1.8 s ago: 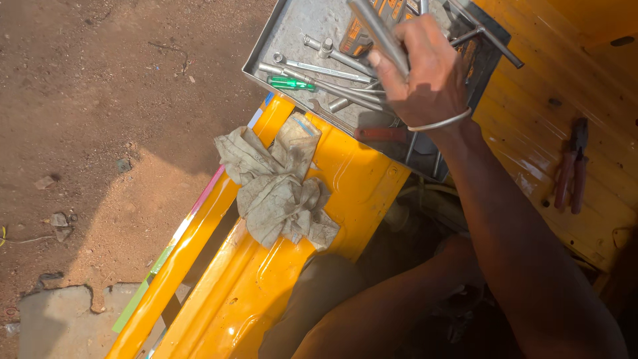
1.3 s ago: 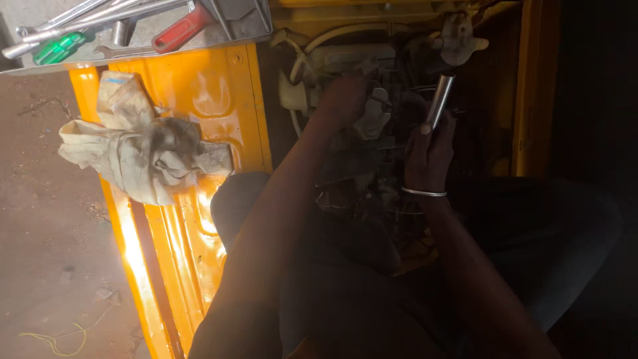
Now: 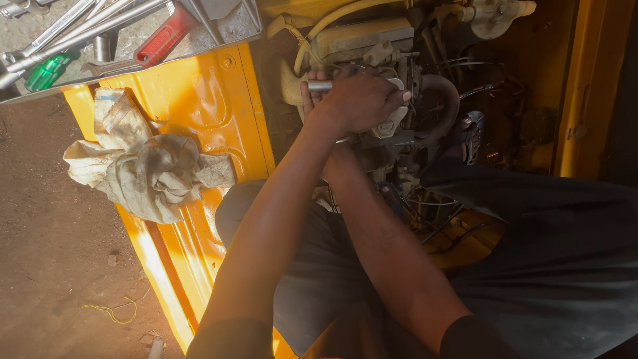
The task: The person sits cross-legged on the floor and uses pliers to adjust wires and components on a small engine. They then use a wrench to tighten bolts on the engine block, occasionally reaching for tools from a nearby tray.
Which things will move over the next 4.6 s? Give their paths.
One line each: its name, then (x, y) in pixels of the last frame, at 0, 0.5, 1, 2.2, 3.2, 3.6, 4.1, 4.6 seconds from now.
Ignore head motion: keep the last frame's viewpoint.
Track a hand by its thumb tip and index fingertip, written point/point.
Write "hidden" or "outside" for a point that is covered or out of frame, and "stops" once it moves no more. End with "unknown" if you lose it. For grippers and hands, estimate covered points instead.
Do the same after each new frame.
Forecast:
short steel pipe: (323, 87) (331, 94) (334, 114) outside outside outside outside outside
left hand: (407, 93)/(391, 102) (430, 65)/(396, 32) (393, 68)/(371, 34) (411, 113)/(414, 87) (402, 97)/(397, 96) (380, 86)/(377, 67) (378, 123)/(371, 82) (339, 94)/(342, 51)
right hand: (344, 52)/(327, 53) (346, 50)/(340, 74) (381, 58)/(367, 78) outside outside outside outside outside

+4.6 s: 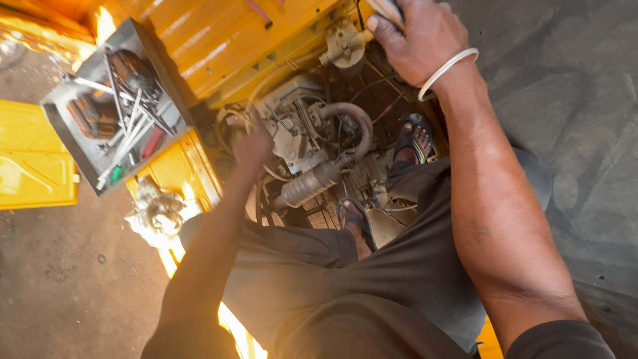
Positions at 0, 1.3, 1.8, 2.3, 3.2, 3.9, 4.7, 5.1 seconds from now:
short steel pipe: (388, 11) (394, 24) (386, 23) (384, 24) (381, 26) (381, 28) hidden hidden
left hand: (272, 140)/(264, 112) (285, 128)/(283, 112) (294, 139)/(302, 110) (292, 135)/(295, 104) (301, 127)/(302, 114) (291, 132)/(295, 123) (292, 134)/(297, 107) (295, 131)/(297, 97)
right hand: (376, 25)/(389, 5) (376, 30)/(386, 15) (374, 32)/(384, 24) unknown

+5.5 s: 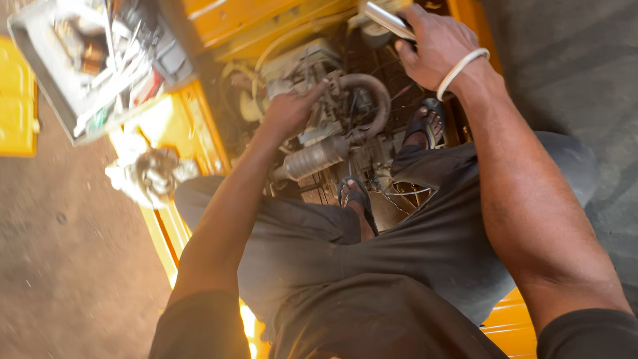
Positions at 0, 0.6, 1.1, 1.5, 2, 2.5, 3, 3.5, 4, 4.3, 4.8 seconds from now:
short steel pipe: (392, 23) (338, 74) (354, 95) (347, 99) (350, 105) (347, 104) (309, 102) (295, 107) (267, 145) (270, 139) (276, 128)
L-shaped hex key: hidden hidden hidden (284, 108) (288, 106) (290, 104) (295, 96) (287, 109) stops
left hand: (314, 110)/(324, 80) (307, 96)/(309, 90) (307, 96)/(310, 89) (278, 99)/(280, 96) (284, 107)/(288, 104) (283, 106)/(286, 104) (288, 105)/(289, 103) (282, 110)/(282, 110) (277, 92)/(287, 118) (275, 92)/(291, 104) (271, 125)/(274, 147)
right hand: (402, 46)/(406, 19) (341, 84)/(353, 57) (348, 99)/(353, 79) (343, 108)/(347, 88) (348, 114)/(349, 98) (346, 115)/(347, 97) (316, 117)/(316, 89) (304, 123)/(303, 101) (256, 145)/(257, 141) (270, 111)/(250, 110) (286, 104)/(275, 112)

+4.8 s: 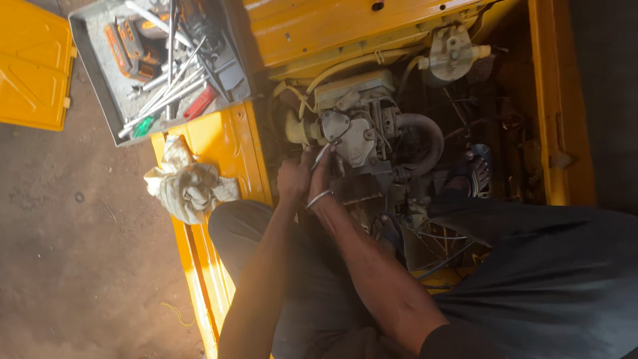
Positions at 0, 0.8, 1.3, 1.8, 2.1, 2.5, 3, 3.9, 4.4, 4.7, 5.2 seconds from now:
short steel pipe: (321, 157) (397, 143) (471, 93) (473, 91) (526, 63) (515, 59) (524, 46) (480, 100) (480, 120) (479, 110) (506, 86)
L-shaped hex key: (335, 143) (372, 147) hidden hidden hidden hidden hidden hidden hidden hidden hidden
left hand: (314, 150)/(311, 170) (366, 135)/(348, 106) (377, 101)/(353, 92) (376, 86)/(349, 70) (363, 69)/(330, 58) (348, 82)/(313, 63) (324, 101)/(313, 98) (360, 145)/(347, 152) (357, 68)/(335, 58) (309, 116)/(294, 109) (372, 147)/(364, 138)
right hand: (337, 136)/(320, 138) (389, 149)/(414, 143) (462, 103)/(487, 109) (464, 100)/(488, 101) (513, 67)/(532, 77) (502, 68)/(528, 75) (517, 52)/(537, 56) (476, 114)/(497, 109) (473, 130)/(498, 130) (472, 119)/(495, 122) (500, 96)/(511, 101)

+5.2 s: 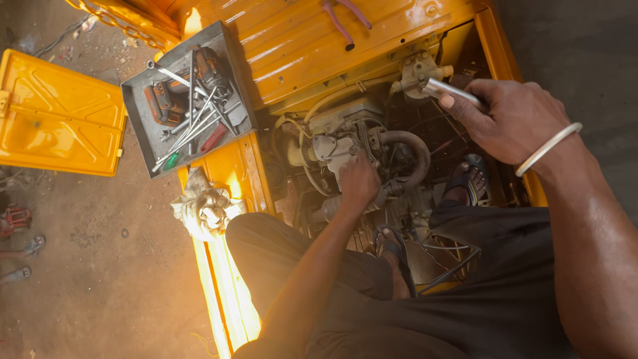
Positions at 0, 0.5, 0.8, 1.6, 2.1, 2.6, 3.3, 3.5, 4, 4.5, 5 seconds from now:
short steel pipe: (456, 95) (458, 92) (468, 82) (485, 62) (488, 60) (485, 67) (473, 72) (469, 76) (430, 93) (360, 141) (380, 135)
left hand: (368, 164)/(361, 158) (337, 167)/(330, 146) (334, 146)/(329, 135) (342, 155)/(330, 130) (344, 161)/(336, 125) (328, 170)/(329, 158) (335, 169)/(329, 144) (336, 160)/(333, 130) (337, 162)/(328, 129) (329, 169)/(328, 167) (351, 158)/(350, 155)
right hand: (447, 104)/(468, 108) (452, 101)/(474, 96) (461, 92)/(480, 93) (472, 69)/(493, 79) (483, 68)/(500, 74) (472, 73)/(494, 80) (462, 83)/(485, 83) (458, 88)/(480, 85) (425, 113)/(442, 98) (357, 150)/(374, 145) (374, 151)/(388, 141)

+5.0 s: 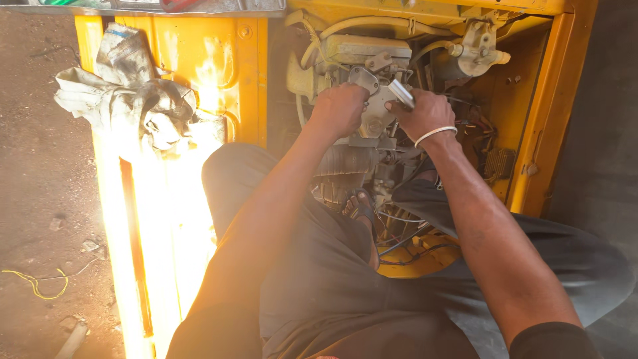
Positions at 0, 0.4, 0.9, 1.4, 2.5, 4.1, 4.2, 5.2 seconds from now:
short steel pipe: (403, 95) (381, 94) (370, 122) (423, 88) outside (160, 21) (156, 20) (163, 21)
L-shaped hex key: (365, 105) hidden hidden hidden hidden (164, 74) stops
left hand: (361, 109)/(360, 105) (362, 107)/(367, 101) (358, 105)/(365, 100) (375, 67)/(366, 72) outside (176, 22)/(170, 50) (173, 22)/(167, 47) (175, 27)/(163, 42)
right hand: (390, 110)/(406, 105) (363, 107)/(373, 93) (398, 117)/(396, 123) (411, 106)/(402, 96) outside unknown

